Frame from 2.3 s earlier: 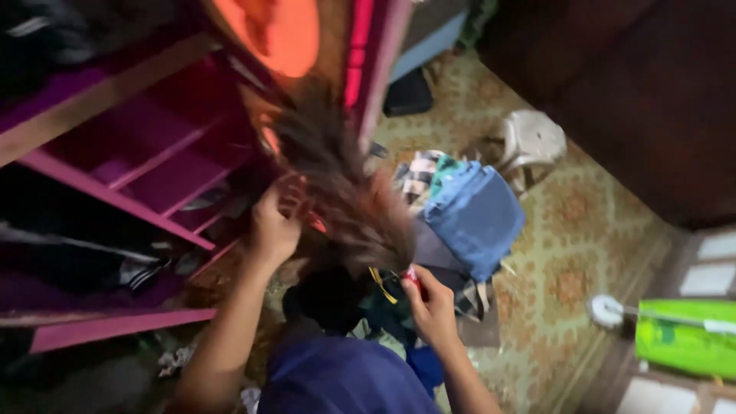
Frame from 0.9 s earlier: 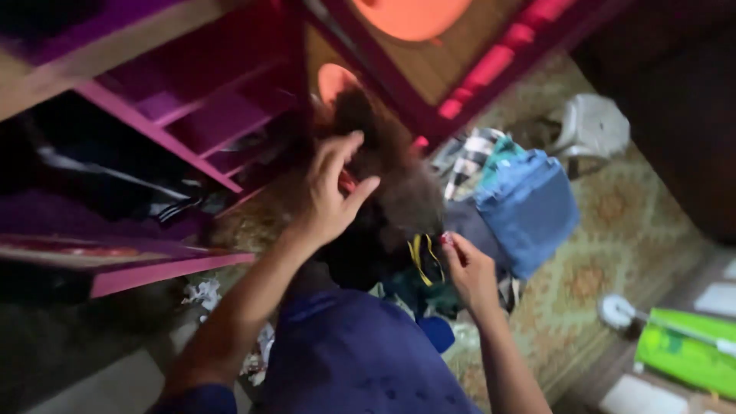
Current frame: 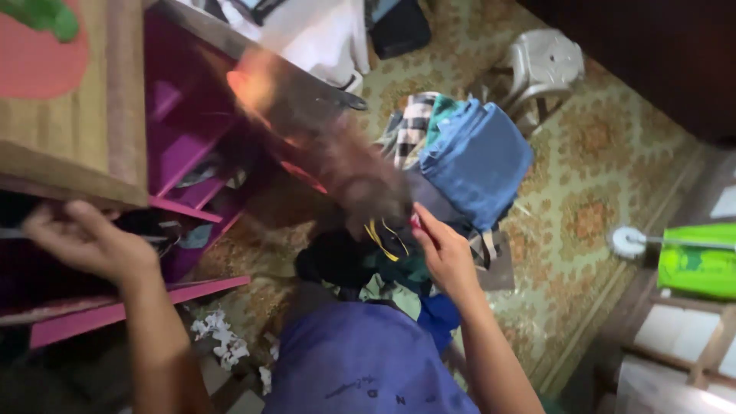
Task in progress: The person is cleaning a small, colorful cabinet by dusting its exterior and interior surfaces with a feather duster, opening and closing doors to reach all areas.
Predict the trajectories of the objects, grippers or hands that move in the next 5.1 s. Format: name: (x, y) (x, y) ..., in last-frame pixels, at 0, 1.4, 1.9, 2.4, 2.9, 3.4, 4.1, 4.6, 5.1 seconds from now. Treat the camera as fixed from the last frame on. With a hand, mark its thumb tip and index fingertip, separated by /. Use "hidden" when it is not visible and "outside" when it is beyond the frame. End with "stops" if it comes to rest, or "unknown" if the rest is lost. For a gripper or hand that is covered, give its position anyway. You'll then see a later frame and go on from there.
brown feather duster with red handle: (339, 161) (354, 99) (195, 159) (206, 166) (166, 148) (56, 145) (22, 82) outside outside
tan cabinet door with green dragon and pink edge: (63, 75) hidden hidden hidden hidden hidden outside outside outside
tall black-topped cabinet door with orange ovals: (265, 80) (261, 114) (194, 194) (183, 197) stops
tall black-topped cabinet door with pink edge: (98, 313) (98, 313) (98, 313) (70, 315) (100, 265) outside stops
left hand: (71, 206)/(66, 207) (325, 169)/(304, 125) (184, 216)/(153, 190) (176, 274)/(156, 303) (169, 244)/(139, 248) outside outside outside outside
right hand: (414, 233)/(416, 205) (408, 190)/(408, 168) (308, 176)/(296, 152) (297, 169)/(283, 147) (249, 164)/(235, 144) (165, 140)/(148, 117) (207, 131)/(189, 102) (152, 164)/(130, 138) outside

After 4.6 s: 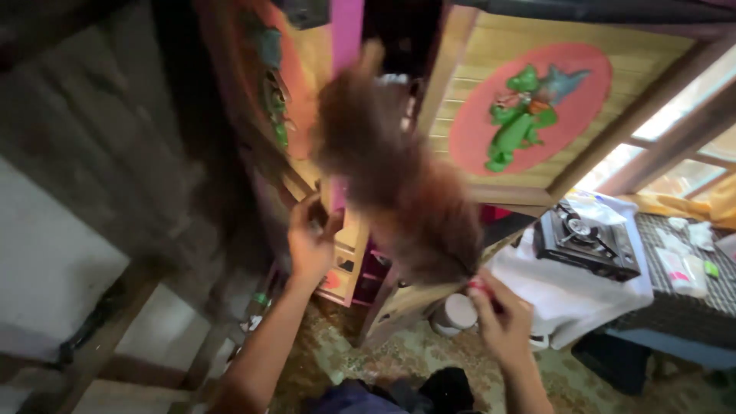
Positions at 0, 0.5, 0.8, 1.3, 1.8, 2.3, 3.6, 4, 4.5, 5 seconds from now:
brown feather duster with red handle: (400, 190) (270, 151) (284, 123) (416, 229) (359, 110) (312, 188) (536, 141) (530, 202) (491, 315) (452, 328)
tan cabinet door with green dragon and magenta frame: (529, 107) (529, 107) (529, 107) (529, 107) (529, 107) (529, 107) (552, 106) (539, 114) (564, 215) (564, 215)
tan cabinet door with green dragon and pink edge: (282, 98) (163, 128) (208, 115) (303, 107) (340, 55) (340, 55) (340, 55) (340, 55) (340, 55) hidden
tall black-topped cabinet door with orange ovals: (420, 293) (420, 293) (420, 293) (420, 293) (420, 293) (420, 293) (420, 293) (420, 293) (437, 265) (469, 288)
left hand: (336, 211)/(319, 195) (236, 256)/(217, 247) (266, 251)/(247, 241) (350, 218)/(340, 202) (337, 265)/(332, 257) (306, 330)/(303, 327) (409, 226)/(395, 186) (410, 212)/(396, 175) (405, 281)/(408, 264) (457, 346)/(470, 330)
right hand: (474, 287)/(481, 267) (324, 247)/(315, 252) (327, 214)/(323, 213) (435, 347)/(432, 343) (390, 176)/(398, 157) (362, 236)/(368, 229) (507, 261)/(521, 246) (519, 305)/(527, 295) (478, 388)/(476, 383) (423, 385)/(414, 385)

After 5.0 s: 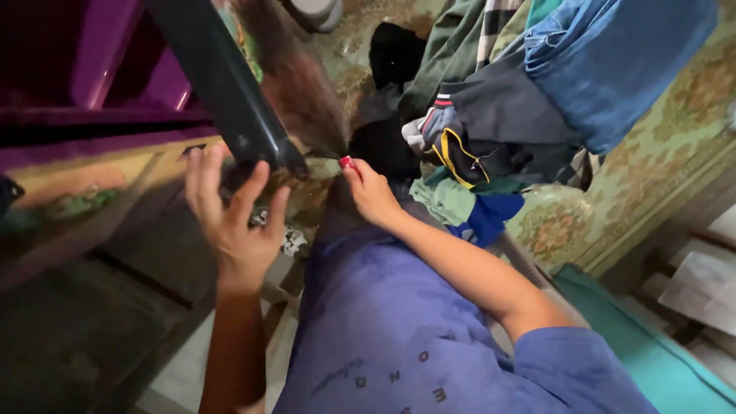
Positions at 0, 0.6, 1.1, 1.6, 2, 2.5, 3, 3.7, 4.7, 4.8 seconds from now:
brown feather duster with red handle: (299, 86) (291, 52) (315, 95) (373, 139) (394, 155) (343, 117) (316, 66) (308, 112) (261, 103) (261, 105)
tall black-topped cabinet door with orange ovals: (224, 69) (204, 9) (200, 25) (266, 37) (280, 51) (230, 39) (211, 56) (167, 72) (153, 61) (153, 61)
left hand: (284, 189)/(265, 165) (275, 186)/(278, 195) (263, 178)/(251, 184) (356, 151)/(329, 129) (351, 159)/(323, 136) (312, 171)/(281, 155) (265, 176)/(243, 174) (192, 187)/(117, 205) (245, 141)/(239, 131) (247, 139)/(241, 133)
right hand: (344, 165)/(343, 167) (325, 129)/(327, 132) (349, 159)/(351, 167) (415, 200)/(410, 193) (430, 217)/(427, 223) (398, 197)/(394, 195) (363, 163)/(360, 170) (339, 183)/(334, 188) (416, 213)/(413, 204) (419, 220)/(417, 208)

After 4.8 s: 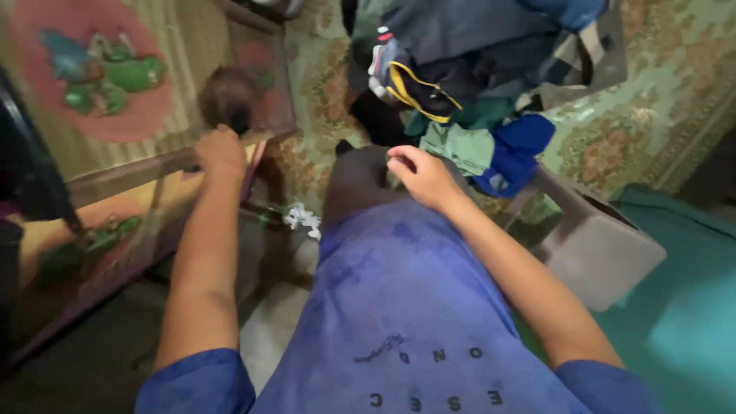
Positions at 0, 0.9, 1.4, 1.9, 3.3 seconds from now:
brown feather duster with red handle: (230, 98) (266, 43) (271, 107) (232, 71) (123, 131)
tall black-topped cabinet door with orange ovals: (115, 80) (115, 80) (115, 80) (115, 80) (2, 88)
left hand: (226, 134)/(221, 130) (257, 81)/(258, 79) (273, 121)/(269, 118) (227, 112)/(219, 96) (96, 204)/(63, 209)
right hand: (392, 164)/(390, 153) (324, 117)/(327, 114) (326, 115)/(334, 108) (355, 146)/(357, 135) (257, 128)/(230, 105)

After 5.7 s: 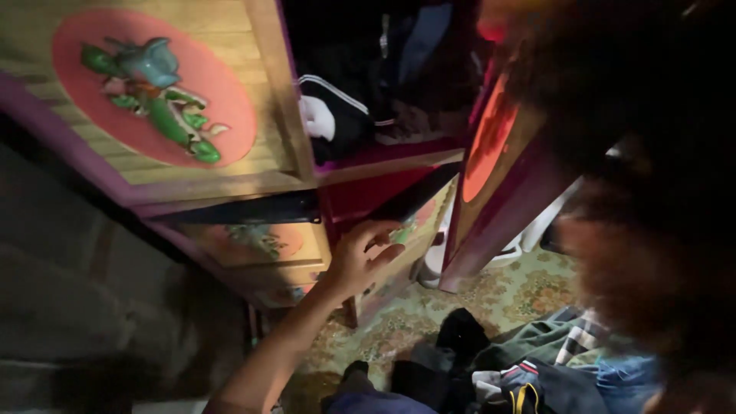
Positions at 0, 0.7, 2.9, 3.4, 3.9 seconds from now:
brown feather duster with red handle: hidden (562, 258) (473, 172) (457, 214) (457, 223)
left hand: (404, 249)/(402, 225) (514, 298)/(524, 277) unknown

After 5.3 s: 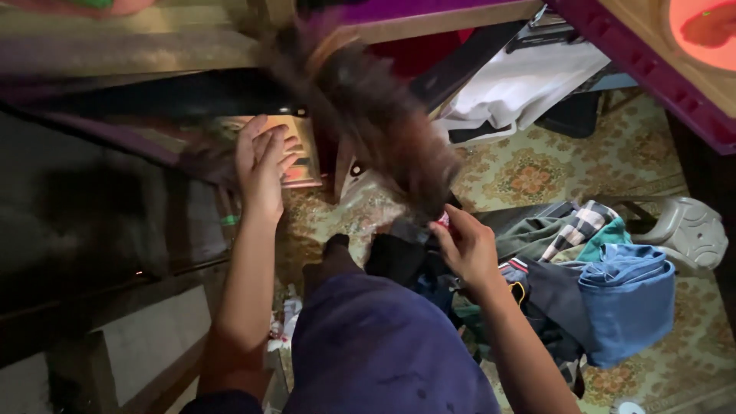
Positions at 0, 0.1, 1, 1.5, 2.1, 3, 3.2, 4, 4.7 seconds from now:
brown feather duster with red handle: (374, 127) (354, 164) (270, 190) (217, 241) (384, 217) (475, 157) (480, 146) (456, 122) (423, 120)
tall black-topped cabinet door with orange ovals: (449, 80) (449, 80) (449, 80) (449, 80) (449, 80) (502, 132) (508, 164) (433, 133) (445, 90)
tall black-topped cabinet door with pink edge: (201, 127) (192, 126) (171, 181) (159, 228) (221, 208) (228, 114) stops
left hand: (278, 132)/(264, 119) (279, 139)/(265, 120) (276, 201)/(250, 193) (217, 289)/(217, 275) (297, 263)/(289, 248) (414, 222)/(377, 194) (440, 232)/(409, 202) (383, 183)/(357, 166) (360, 130)/(330, 110)
right hand: (432, 226)/(442, 207) (433, 226)/(444, 207) (386, 242)/(394, 218) (319, 279)/(317, 264) (420, 257)/(427, 256) (453, 248)/(455, 239) (474, 255)/(482, 244) (464, 225)/(474, 213) (465, 204)/(474, 190)

